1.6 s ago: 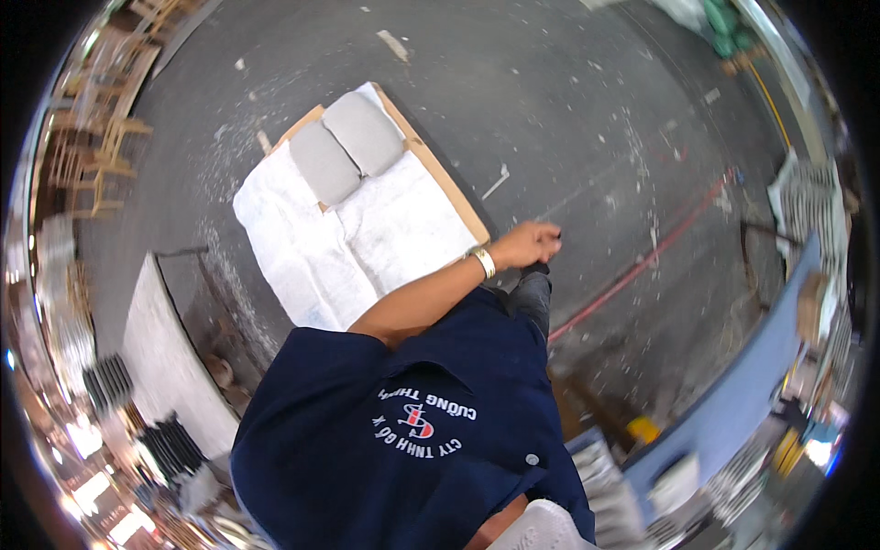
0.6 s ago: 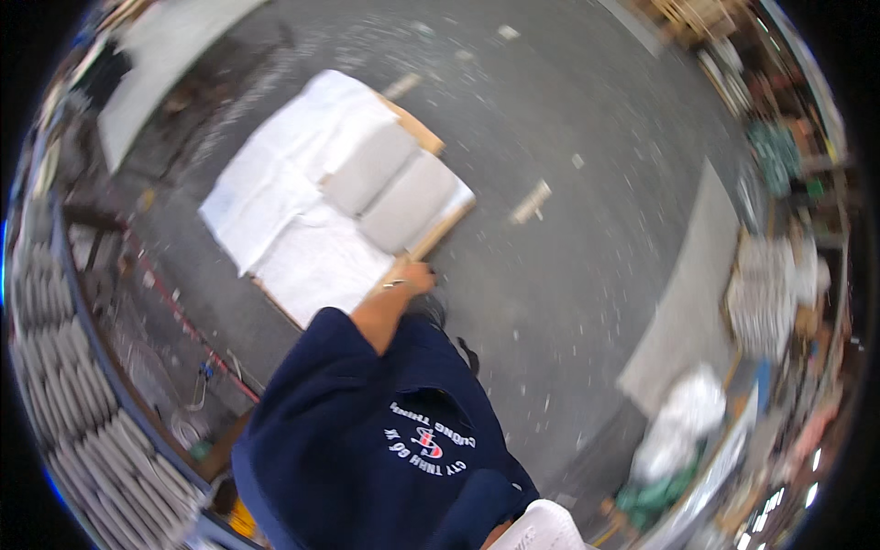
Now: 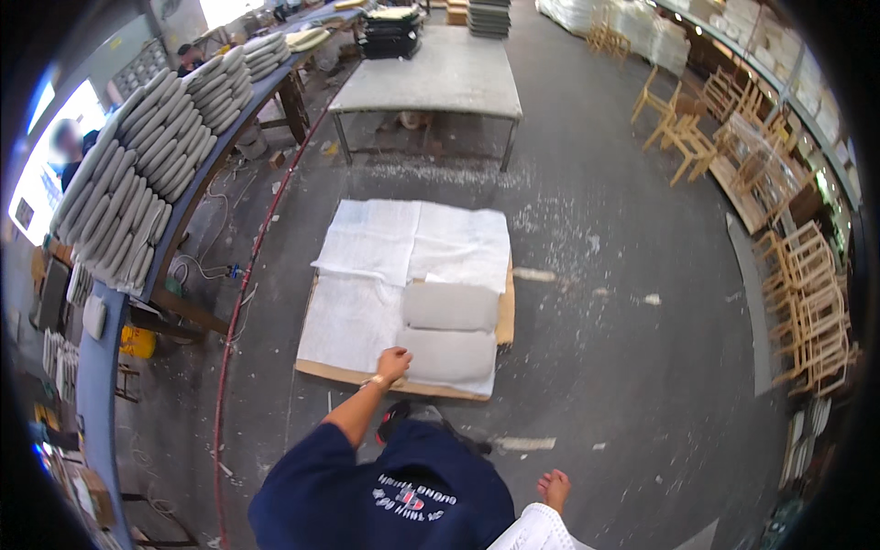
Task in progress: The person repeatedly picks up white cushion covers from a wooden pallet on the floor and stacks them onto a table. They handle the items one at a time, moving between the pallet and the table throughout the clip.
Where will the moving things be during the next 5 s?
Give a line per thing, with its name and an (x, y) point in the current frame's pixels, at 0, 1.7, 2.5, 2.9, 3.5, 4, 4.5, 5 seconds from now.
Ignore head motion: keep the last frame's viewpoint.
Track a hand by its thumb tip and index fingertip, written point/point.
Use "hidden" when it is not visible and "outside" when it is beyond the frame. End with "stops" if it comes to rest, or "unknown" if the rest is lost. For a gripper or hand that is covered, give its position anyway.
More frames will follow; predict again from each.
light grey seat cushion: (447, 356) (447, 356) (440, 355) (429, 345) (442, 505) (430, 519) (196, 486) hidden
light grey seat cushion: (450, 307) (450, 307) (452, 308) (440, 297) (471, 344) (412, 348) (176, 273) (78, 101)
left hand: (406, 353)/(399, 346) (604, 213)/(600, 134) (469, 368)/(476, 381) (448, 353)/(454, 354) (458, 499)/(455, 513) (446, 513)/(451, 517) (223, 518)/(228, 515) unknown
right hand: (551, 473)/(550, 471) (560, 160)/(540, 153) (492, 302)/(498, 311) (476, 287)/(477, 290) (445, 342)/(436, 327) (404, 357)/(401, 341) (189, 243)/(193, 233) (129, 119)/(132, 110)

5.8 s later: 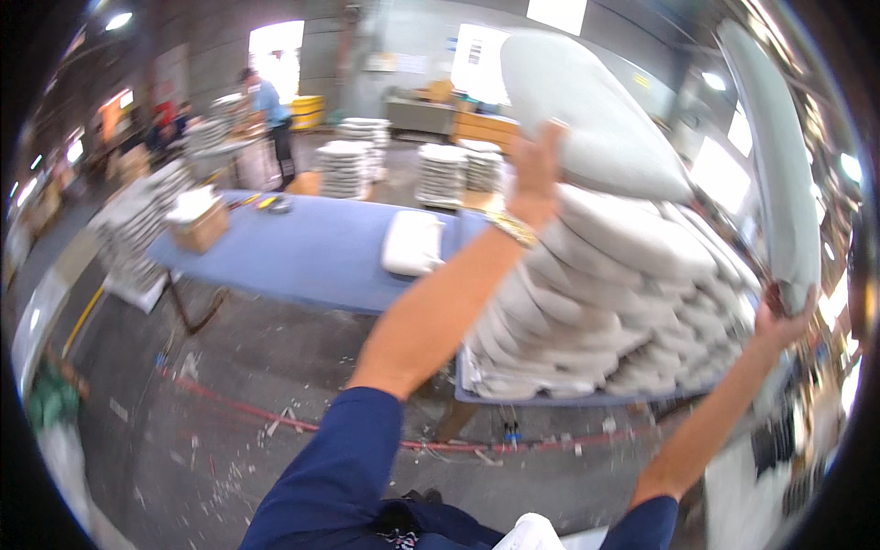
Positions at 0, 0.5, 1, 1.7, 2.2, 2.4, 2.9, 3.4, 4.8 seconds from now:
light grey seat cushion: (598, 121) (590, 181) (576, 176) hidden hidden hidden hidden hidden hidden
light grey seat cushion: (778, 165) (665, 202) (628, 187) hidden hidden hidden hidden hidden hidden
left hand: (560, 132)/(554, 127) (571, 168)/(545, 156) (339, 420)/(334, 421) (227, 449)/(232, 451) (162, 441)/(166, 442) (157, 440)/(161, 440) (96, 386)/(98, 387) (107, 325)/(109, 327) (187, 192)/(191, 194)
right hand: (809, 286)/(803, 277) (697, 235)/(701, 230) (659, 268)/(662, 257) (277, 419)/(281, 421) (214, 362)/(218, 365) (170, 347)/(173, 349) (147, 339)/(150, 344) (148, 313)/(152, 318) (195, 223)/(197, 225)

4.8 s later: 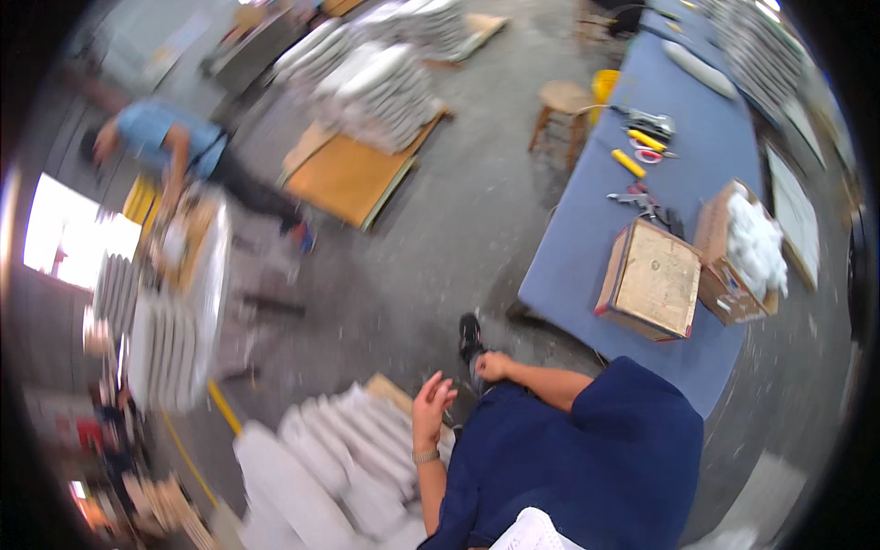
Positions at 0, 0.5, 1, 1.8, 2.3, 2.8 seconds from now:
left hand: (444, 386)/(440, 374) (380, 293)/(383, 294) (390, 186)/(387, 189) (442, 106)/(437, 114) (488, 54)/(486, 58) (545, 54)/(543, 57)
right hand: (480, 372)/(478, 369) (471, 208)/(469, 208) (492, 171)/(493, 175) (549, 65)/(550, 66) (547, 94)/(545, 95) (563, 97)/(562, 99)

